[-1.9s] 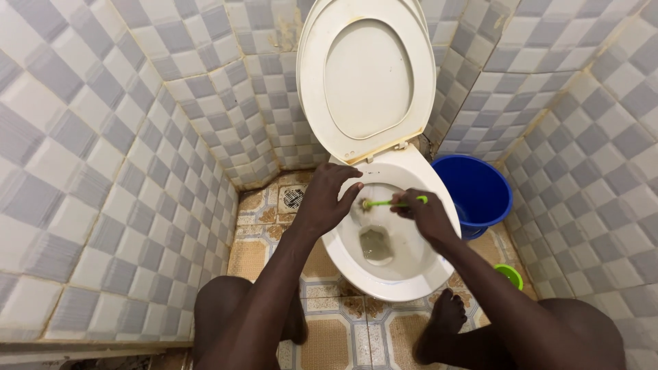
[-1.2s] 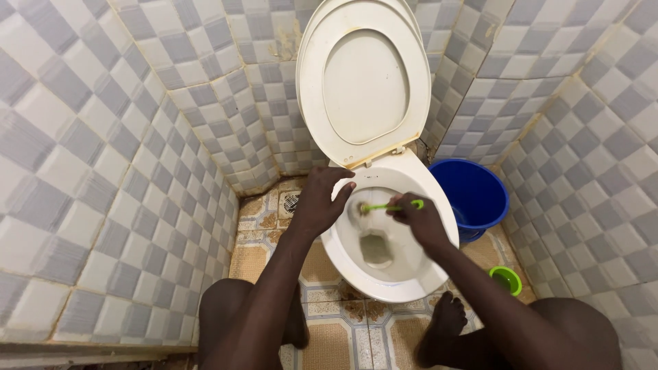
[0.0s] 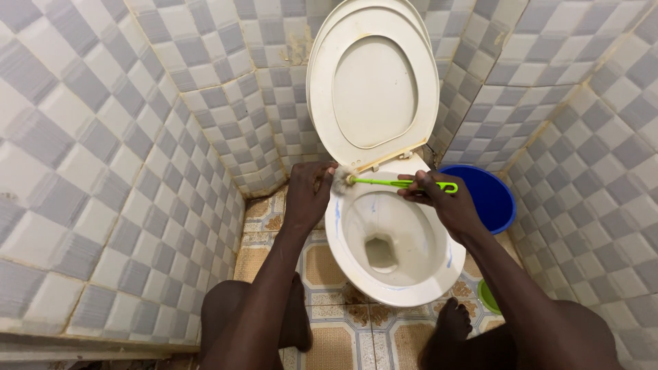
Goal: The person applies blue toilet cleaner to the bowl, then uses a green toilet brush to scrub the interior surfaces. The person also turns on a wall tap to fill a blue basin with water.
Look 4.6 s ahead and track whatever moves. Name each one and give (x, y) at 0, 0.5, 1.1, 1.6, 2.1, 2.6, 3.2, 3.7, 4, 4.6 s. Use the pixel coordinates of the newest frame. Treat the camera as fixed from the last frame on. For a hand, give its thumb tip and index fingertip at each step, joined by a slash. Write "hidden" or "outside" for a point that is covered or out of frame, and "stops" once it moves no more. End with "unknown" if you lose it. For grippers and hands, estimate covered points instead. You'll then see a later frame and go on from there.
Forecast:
green toilet brush: (391, 183) (398, 201) (413, 227) (407, 257) (456, 302) (430, 238) (430, 221) (422, 233) (422, 221) (519, 251)
left hand: (333, 170)/(333, 166) (330, 167)/(330, 165) (333, 167)/(334, 164) (347, 176)/(347, 173) (349, 178)/(350, 175) (352, 175)/(352, 171) (355, 175)/(353, 169) (364, 183)/(364, 178) (367, 186)/(367, 181) (351, 170)/(350, 165)
right hand: (423, 173)/(412, 192) (438, 177)/(432, 196) (455, 204)/(450, 225) (449, 258)/(429, 268) (502, 313)/(478, 306) (430, 239)/(432, 242) (432, 213)/(438, 224) (421, 226)/(424, 234) (424, 215)/(427, 222) (598, 246)/(577, 265)

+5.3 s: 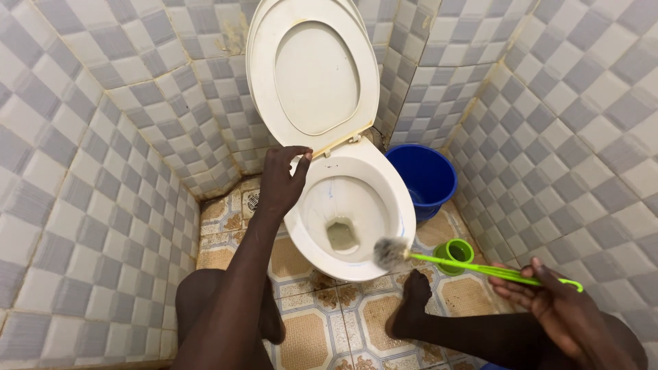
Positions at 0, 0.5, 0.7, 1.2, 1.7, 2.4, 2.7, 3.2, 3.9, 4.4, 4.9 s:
green toilet brush: (473, 267) (471, 212) (470, 219) (460, 210) (439, 165) (389, 202) (365, 191) (369, 185) (358, 201) (362, 197) (357, 213)
left hand: (310, 156)/(308, 152) (326, 169)/(325, 162) (348, 187)/(348, 176) (368, 215)/(368, 188) (353, 197)/(349, 173) (342, 188)/(338, 172) (341, 191)/(341, 174) (345, 193)/(345, 181) stops
right hand: (537, 258)/(524, 275) (529, 203)/(521, 215) (528, 205)/(519, 219) (495, 205)/(486, 209) (478, 149)/(470, 163) (386, 180)/(389, 191) (351, 188)/(351, 195) (356, 190)/(350, 195) (365, 202)/(360, 204) (363, 197)/(364, 194) (365, 204)/(363, 207)

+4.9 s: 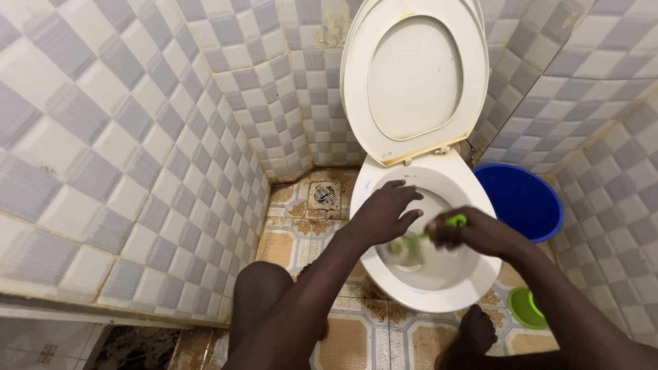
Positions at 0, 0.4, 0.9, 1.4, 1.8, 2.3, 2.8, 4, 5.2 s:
green toilet brush: (426, 235) (429, 220) (439, 211) (451, 214) (447, 229) (429, 225) (428, 209) (419, 216) (436, 213)
left hand: (420, 215)/(418, 200) (419, 219)/(419, 205) (418, 225)/(418, 210) (422, 222)/(420, 204) (429, 230)/(427, 203) (420, 214)/(422, 192) (397, 183)/(401, 174) (408, 195)/(409, 191) (419, 212)/(421, 205)
right hand: (438, 228)/(434, 230) (429, 213)/(429, 226) (442, 219)/(444, 217) (452, 203)/(453, 209) (452, 225)/(452, 222) (439, 217)/(436, 220) (435, 210)/(436, 212) (426, 210)/(422, 217) (447, 205)/(436, 211)

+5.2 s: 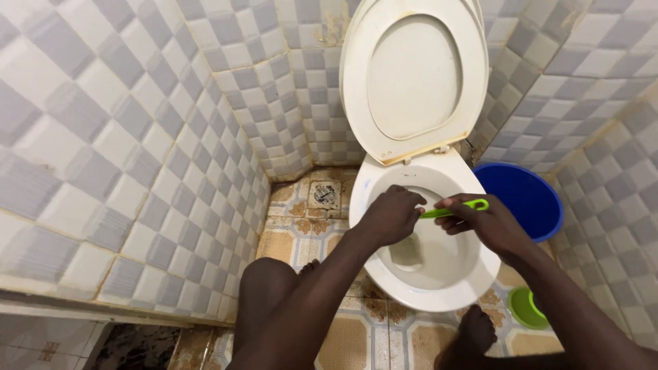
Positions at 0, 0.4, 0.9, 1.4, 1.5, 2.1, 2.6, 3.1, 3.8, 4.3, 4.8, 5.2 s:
green toilet brush: (437, 213) (434, 208) (431, 203) (425, 219) (418, 231) (425, 217) (430, 217) (421, 237) (447, 237) (471, 242) (487, 313) (456, 360)
left hand: (420, 212)/(421, 204) (416, 210)/(417, 204) (404, 198)/(404, 193) (398, 188)/(398, 184) (397, 186)/(398, 182) (394, 186)/(395, 182) (392, 185)/(395, 180) (394, 186)/(396, 181) (397, 188)/(399, 184) (398, 186)/(399, 183) (406, 195)/(407, 190) (416, 215)/(418, 208)
right hand: (447, 205)/(437, 211) (444, 202)/(435, 208) (448, 199)/(438, 202) (440, 216)/(431, 217) (432, 225)/(425, 228) (444, 203)/(433, 216) (448, 215)/(435, 225) (433, 219)/(427, 239) (445, 229)/(449, 238) (477, 223)/(475, 234) (520, 344)/(500, 313) outside

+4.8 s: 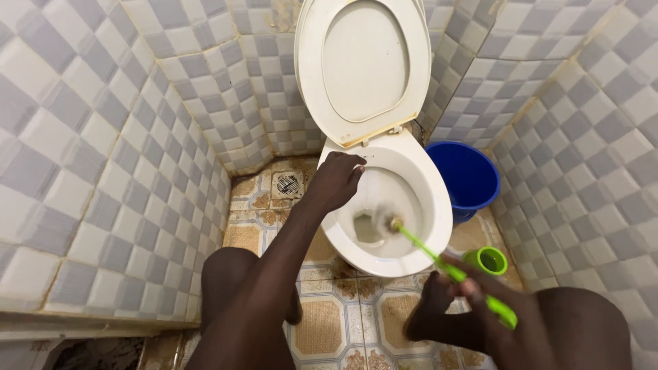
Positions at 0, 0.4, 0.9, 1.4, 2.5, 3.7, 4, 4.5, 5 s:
green toilet brush: (440, 262) (419, 312) (441, 323) (430, 303) (428, 307) (367, 200) (365, 218) (360, 179) (356, 197)
left hand: (362, 169)/(363, 164) (372, 186)/(374, 180) (371, 194)/(373, 187) (376, 199)/(378, 191) (372, 195)/(375, 187) (323, 159)/(328, 154) (315, 152)/(320, 148) (309, 149)/(316, 145) (310, 150)/(315, 145)
right hand: (467, 282)/(451, 261) outside/(436, 368) outside (443, 358)/(445, 330) (461, 360)/(450, 321) (391, 229)/(383, 208) (399, 243)/(383, 219) (388, 208)/(377, 184) (381, 230)/(373, 204)

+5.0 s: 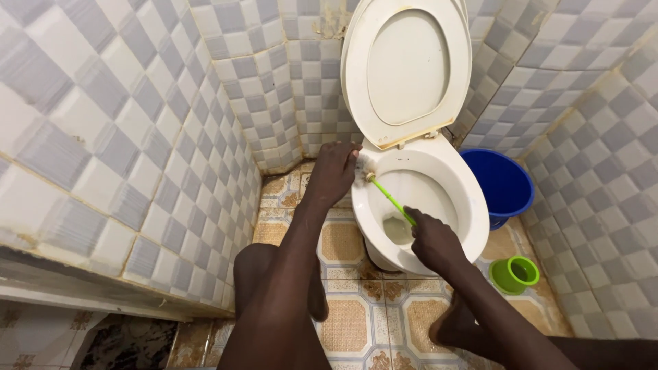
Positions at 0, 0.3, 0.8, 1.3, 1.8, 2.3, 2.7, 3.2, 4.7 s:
green toilet brush: (392, 200) (399, 217) (428, 280) (538, 242) (514, 239) (492, 177) (497, 184) (512, 233) (468, 167)
left hand: (355, 152)/(359, 148) (358, 155)/(361, 152) (366, 165)/(370, 162) (396, 177)/(400, 174) (417, 178)/(420, 174) (406, 176)/(410, 173) (416, 180)/(418, 177) (418, 183)/(419, 179) (413, 176)/(414, 168)
right hand: (416, 233)/(408, 208) (422, 253)/(414, 226) (470, 348)/(454, 296) (585, 304)/(568, 263) (560, 293)/(544, 256) (520, 204)/(515, 184) (532, 214)/(519, 192) (584, 256)/(539, 229) (501, 167)/(497, 164)

